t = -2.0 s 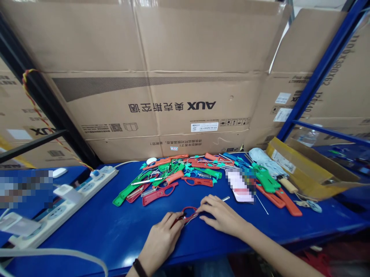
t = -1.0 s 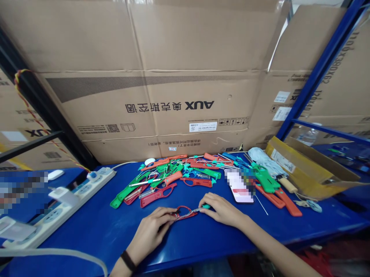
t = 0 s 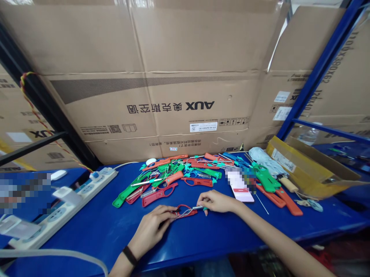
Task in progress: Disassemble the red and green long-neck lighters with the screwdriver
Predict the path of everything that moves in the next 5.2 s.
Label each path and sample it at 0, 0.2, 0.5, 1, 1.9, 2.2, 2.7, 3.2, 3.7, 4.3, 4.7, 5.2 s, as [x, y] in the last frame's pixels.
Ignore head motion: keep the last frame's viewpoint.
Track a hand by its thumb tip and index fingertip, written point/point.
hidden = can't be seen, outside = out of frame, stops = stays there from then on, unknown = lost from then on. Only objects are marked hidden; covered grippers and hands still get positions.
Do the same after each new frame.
left hand: [173, 218]/[181, 218] [173, 218]/[181, 218] [172, 218]/[181, 218] [173, 218]/[181, 218] [173, 219]/[181, 218] [173, 219]/[181, 218] [173, 220]/[180, 218] [173, 220]/[178, 220] [172, 218]/[178, 219] [177, 226]/[180, 217] [178, 219]/[180, 218] [181, 216]/[183, 218]
right hand: [198, 204]/[198, 209] [198, 204]/[198, 209] [198, 207]/[199, 210] [196, 204]/[197, 206] [197, 210]/[197, 210] [198, 210]/[197, 210] [199, 210]/[199, 211] [203, 212]/[195, 212] [201, 213]/[194, 203] [199, 213]/[191, 210] [198, 215]/[191, 212] [195, 212]/[191, 213]

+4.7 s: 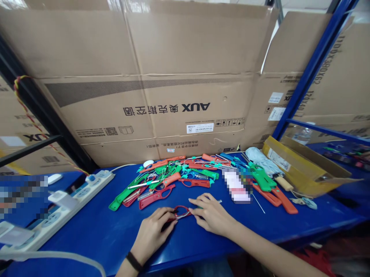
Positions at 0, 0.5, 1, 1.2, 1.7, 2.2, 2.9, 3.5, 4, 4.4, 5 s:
left hand: [175, 221]/[177, 220] [179, 218]/[180, 220] [180, 216]/[182, 218] [180, 213]/[182, 218] [177, 218]/[186, 219] [178, 226]/[188, 211] [182, 218]/[183, 213] [176, 218]/[180, 217] [175, 216]/[177, 215] [177, 219]/[180, 217] [173, 226]/[180, 217]
right hand: [195, 216]/[188, 214] [192, 214]/[189, 214] [192, 213]/[190, 215] [192, 213]/[190, 214] [192, 213]/[190, 214] [191, 213]/[189, 214] [187, 217]/[187, 211] [183, 216]/[181, 215] [185, 216]/[182, 215] [182, 214]/[182, 214] [184, 221]/[180, 218]

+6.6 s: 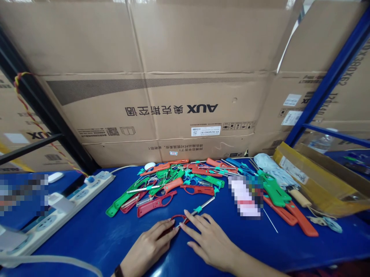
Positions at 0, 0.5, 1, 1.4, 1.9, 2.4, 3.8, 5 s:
opened red long-neck lighter: [180, 222] [180, 222] [181, 221] [190, 218] [191, 220] [195, 215] [194, 220] [193, 221]
left hand: [171, 239]/[182, 229] [171, 239]/[181, 229] [170, 236]/[181, 227] [178, 230]/[189, 225] [178, 225]/[179, 227] [183, 223]/[183, 224] [164, 189]/[163, 183] [165, 223]/[170, 215]
right hand: [190, 246]/[180, 226] [187, 243]/[179, 227] [191, 231]/[183, 225] [189, 208]/[188, 210] [185, 226]/[185, 222] [187, 224]/[188, 221] [185, 231]/[187, 224] [186, 221]/[186, 221]

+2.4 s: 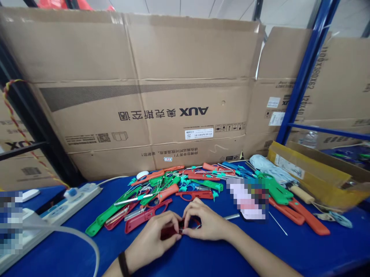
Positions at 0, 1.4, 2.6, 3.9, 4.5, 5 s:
opened red long-neck lighter: [193, 225] [192, 231] [191, 231] stops
left hand: [180, 235]/[179, 236] [158, 197]/[156, 192] [158, 237]/[164, 227] [159, 238]/[167, 229] stops
right hand: [184, 236]/[185, 232] [182, 245]/[184, 237] [183, 232]/[183, 233] stops

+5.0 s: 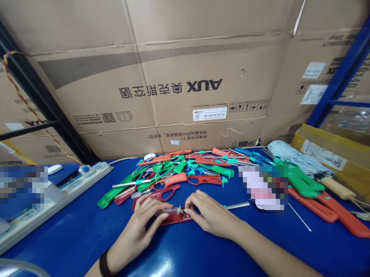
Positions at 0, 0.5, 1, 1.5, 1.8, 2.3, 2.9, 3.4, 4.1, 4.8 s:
left hand: [166, 216]/[173, 208] [167, 216]/[174, 209] [168, 217]/[175, 208] [167, 215]/[174, 207] [167, 216]/[175, 207] [169, 216]/[176, 208] [167, 218]/[173, 215] [170, 217]/[176, 211] [167, 236]/[182, 217] [166, 237]/[182, 217]

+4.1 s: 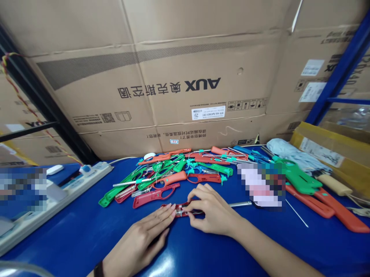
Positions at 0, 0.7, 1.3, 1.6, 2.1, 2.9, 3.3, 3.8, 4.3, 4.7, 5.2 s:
opened red long-neck lighter: [196, 209] [198, 210] [197, 211] [197, 211] [197, 217] [191, 205] [192, 205] [194, 204] stops
left hand: [167, 233]/[181, 214] [166, 235]/[181, 215] [166, 236]/[180, 215] [166, 235]/[180, 214] [164, 235]/[180, 216] [173, 216]/[179, 211] [173, 212]/[174, 212] [169, 211]/[177, 205] [171, 212]/[178, 206] [170, 212]/[178, 205] [167, 211]/[175, 203]
right hand: [189, 214]/[185, 214] [188, 209]/[188, 210] [189, 214]/[187, 215] [189, 216]/[184, 213] [188, 220]/[185, 216] [190, 211]/[189, 209] [188, 214]/[182, 210] [188, 209]/[183, 207] [185, 207]/[185, 205] [186, 208]/[185, 207] [186, 205]/[187, 207]

